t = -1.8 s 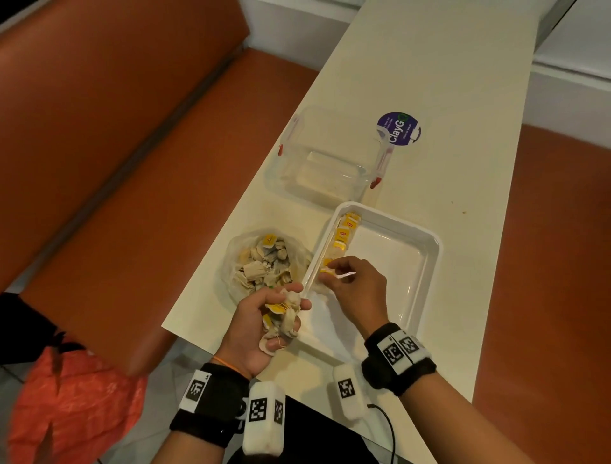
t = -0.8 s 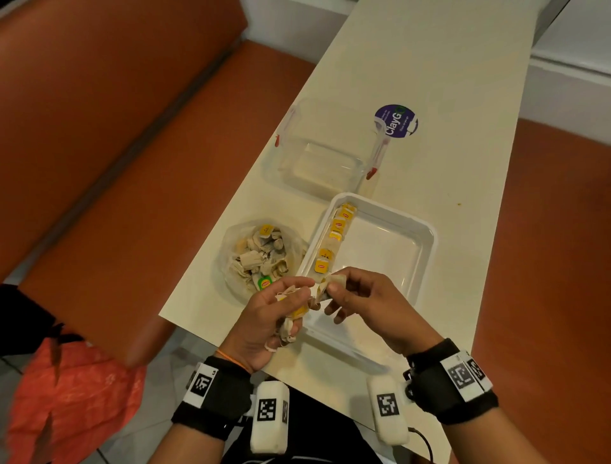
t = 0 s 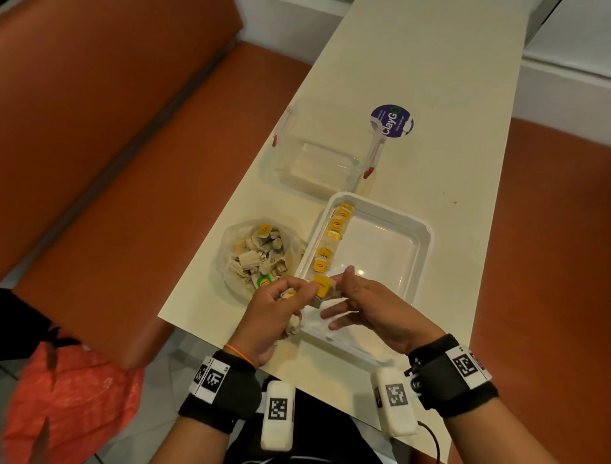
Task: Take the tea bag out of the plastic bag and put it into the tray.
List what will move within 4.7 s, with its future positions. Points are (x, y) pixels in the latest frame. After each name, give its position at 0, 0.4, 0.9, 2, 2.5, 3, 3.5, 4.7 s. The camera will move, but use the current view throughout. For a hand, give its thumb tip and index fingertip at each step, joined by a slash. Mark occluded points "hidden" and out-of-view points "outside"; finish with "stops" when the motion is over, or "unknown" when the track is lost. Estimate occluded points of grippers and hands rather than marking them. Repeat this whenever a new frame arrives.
tea bag with yellow tag: (323, 287) (312, 288) (313, 282) (315, 266) stops
tea bag with yellow tag: hidden hidden hidden (289, 291) (309, 307) (303, 305) (297, 306) (310, 284)
handful of tea bags: (291, 314) (284, 321) (270, 320) (278, 314) (288, 328) (282, 328) stops
left hand: (315, 287)/(312, 293) (315, 298)/(309, 301) (289, 293)/(290, 292) (282, 292)/(309, 275) (308, 311)/(323, 295) (300, 295)/(319, 279) (308, 283)/(313, 297) (302, 298)/(299, 304)
right hand: (343, 269)/(317, 286) (316, 287)/(317, 286) (314, 286)/(318, 281) (293, 310)/(292, 280) (302, 329)/(299, 294) (319, 311)/(301, 287) (308, 310)/(302, 304) (311, 289)/(314, 289)

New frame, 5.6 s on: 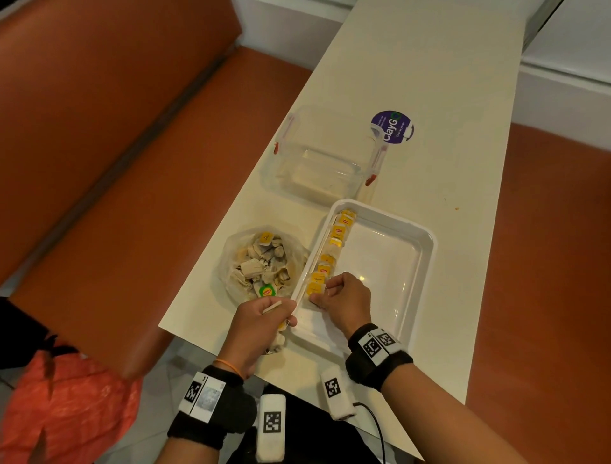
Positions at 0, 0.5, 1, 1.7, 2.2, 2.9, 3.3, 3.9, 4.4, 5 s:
tea bag with yellow tag: hidden hidden (281, 311) (311, 306) (310, 297) (309, 301) (310, 298) (312, 293) stops
beige tea bag: hidden hidden hidden hidden hidden hidden hidden (276, 313) (298, 299) (325, 300)
handful of tea bags: (279, 335) (279, 336) (278, 330) (278, 340) (282, 340) (262, 329) (264, 327) (271, 320) (282, 312) hidden
left hand: (291, 301)/(294, 306) (293, 298)/(295, 304) (278, 276)/(298, 289) (306, 294)/(316, 292) (305, 298)/(302, 294) (267, 287)/(271, 291) (270, 284)/(273, 289) (275, 276)/(286, 277) (292, 292)/(304, 270) (316, 293)/(330, 298)
right hand: (311, 297)/(328, 288) (307, 307)/(321, 292) (311, 294)/(316, 280) (313, 314)/(312, 307) (313, 326)/(314, 299) (314, 306)/(320, 307) (316, 306)/(321, 306) (314, 300)/(331, 292) (304, 304)/(307, 293) (326, 297)/(324, 294)

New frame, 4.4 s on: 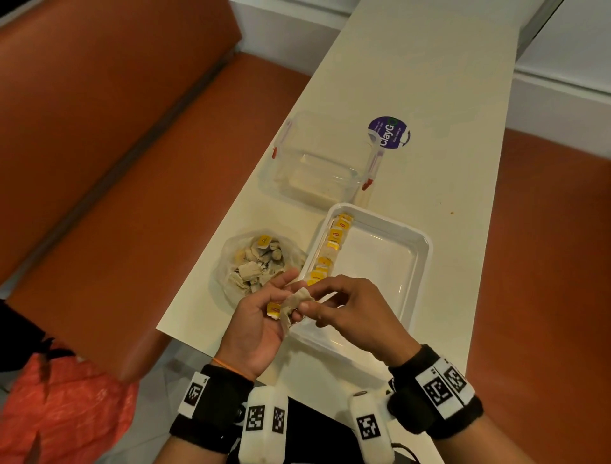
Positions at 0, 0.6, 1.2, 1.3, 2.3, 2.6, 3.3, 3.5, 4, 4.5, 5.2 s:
beige tea bag: (295, 301) (322, 302) (325, 289) (322, 294) (304, 312) (304, 310) hidden hidden hidden hidden hidden
tea bag with yellow tag and string: hidden (296, 337) (298, 339) (296, 341) (266, 340) (267, 328) (293, 314) (308, 311) (346, 278) (359, 285) (356, 276)
left hand: (289, 294)/(301, 273) (312, 295)/(326, 300) (317, 303)/(314, 294) (315, 303)/(310, 295) (275, 298)/(277, 301) (271, 289)/(279, 291) (290, 299)/(306, 285) (301, 299)/(314, 290) (336, 323)/(348, 307) (324, 299)/(333, 283) (352, 278)/(348, 271)
right hand: (301, 306)/(303, 296) (322, 299)/(321, 296) (327, 302)/(323, 281) (326, 291)/(322, 287) (303, 321)/(309, 307) (307, 324)/(308, 306) (297, 326)/(294, 317) (314, 300)/(312, 298) (361, 269)/(356, 266) (369, 270)/(365, 270) (370, 267)/(363, 267)

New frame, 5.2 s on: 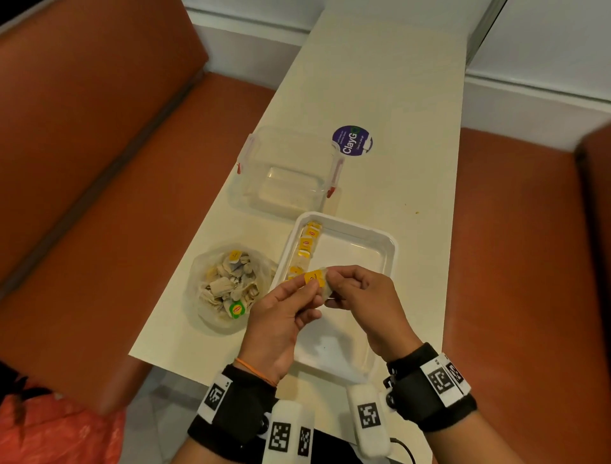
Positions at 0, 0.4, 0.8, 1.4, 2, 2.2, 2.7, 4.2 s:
tea bag with yellow tag and string: (319, 282) (323, 274) (324, 273) (311, 274) (319, 284) (319, 287) (316, 286) (325, 238)
left hand: (314, 285)/(312, 278) (320, 277)/(320, 276) (321, 275)/(327, 274) (306, 275)/(321, 273) (317, 287)/(317, 284) (317, 290)/(317, 288) (315, 289)/(316, 288) (257, 285)/(254, 274)
right hand: (332, 273)/(326, 273) (339, 265)/(328, 266) (344, 271)/(334, 260) (323, 290)/(318, 283) (320, 294)/(313, 271) (321, 290)/(312, 267) (328, 293)/(322, 267) (324, 237)/(327, 235)

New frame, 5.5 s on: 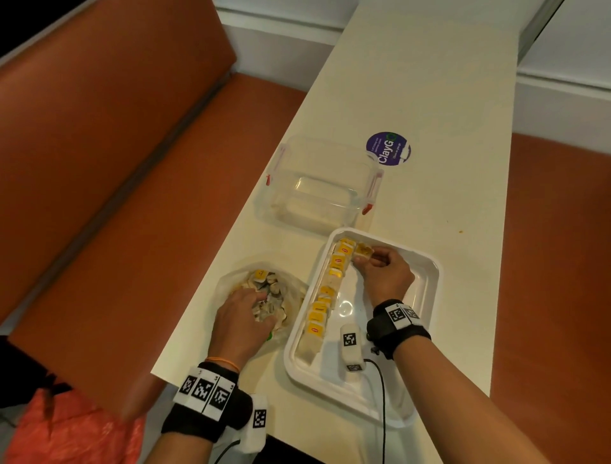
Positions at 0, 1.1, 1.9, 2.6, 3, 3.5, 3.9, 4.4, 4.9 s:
beige tea bag: hidden hidden hidden hidden hidden hidden (262, 316) (267, 304) (313, 285)
handful of tea bags: hidden hidden hidden (271, 309) (257, 306) (246, 320) (244, 325) (243, 324) (263, 326)
left hand: (274, 315)/(266, 293) (249, 311)/(261, 311) (291, 318)/(286, 297) (273, 307)/(279, 298) (251, 294)/(251, 287) (245, 312)/(242, 298) (234, 287)/(262, 288) (243, 297)/(255, 290) (273, 295)/(280, 290)
right hand: (357, 258)/(370, 252) (300, 297)/(295, 303) (294, 294)/(294, 296) (300, 294)/(301, 292) (284, 314)/(283, 274) (260, 341)/(258, 287) (254, 326)/(250, 290) (260, 300)/(263, 300) (316, 270)/(308, 277)

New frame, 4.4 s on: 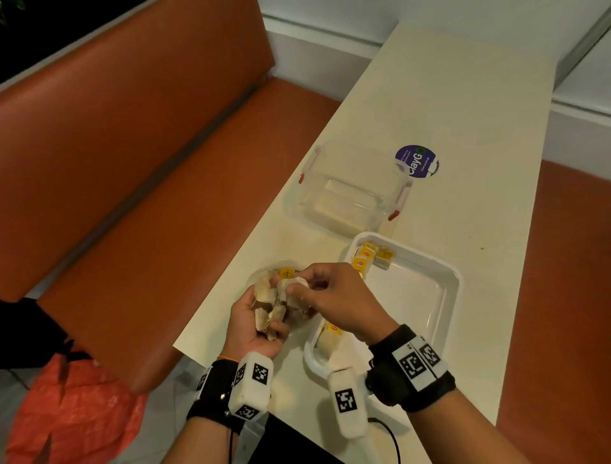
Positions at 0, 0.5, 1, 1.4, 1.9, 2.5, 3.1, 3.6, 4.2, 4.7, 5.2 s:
beige tea bag: (296, 290) (341, 277) (392, 281) (423, 285) (404, 301) (391, 274) (382, 264) (381, 264) (380, 262) (389, 265) (389, 265)
handful of tea bags: (268, 308) (289, 310) (348, 343) (325, 337) (370, 341) (351, 325) (336, 338) (338, 340) (338, 337) (339, 314) (344, 334)
left hand: (270, 283)/(283, 278) (302, 282)/(307, 281) (370, 311)/(375, 309) (344, 303)/(350, 294) (391, 305)/(394, 300) (367, 294)/(363, 285) (352, 306)/(355, 308) (353, 306)/(354, 308) (354, 305)/(353, 303) (340, 280)/(355, 286) (343, 282)/(371, 298)
right hand: (290, 285)/(292, 286) (346, 263)/(337, 270) (399, 274)/(390, 276) (431, 275)/(418, 276) (408, 290)/(401, 288) (389, 272)/(392, 270) (381, 263)/(390, 262) (374, 276)/(384, 270) (375, 271)/(383, 262) (369, 286)/(366, 280) (357, 329)/(352, 306)

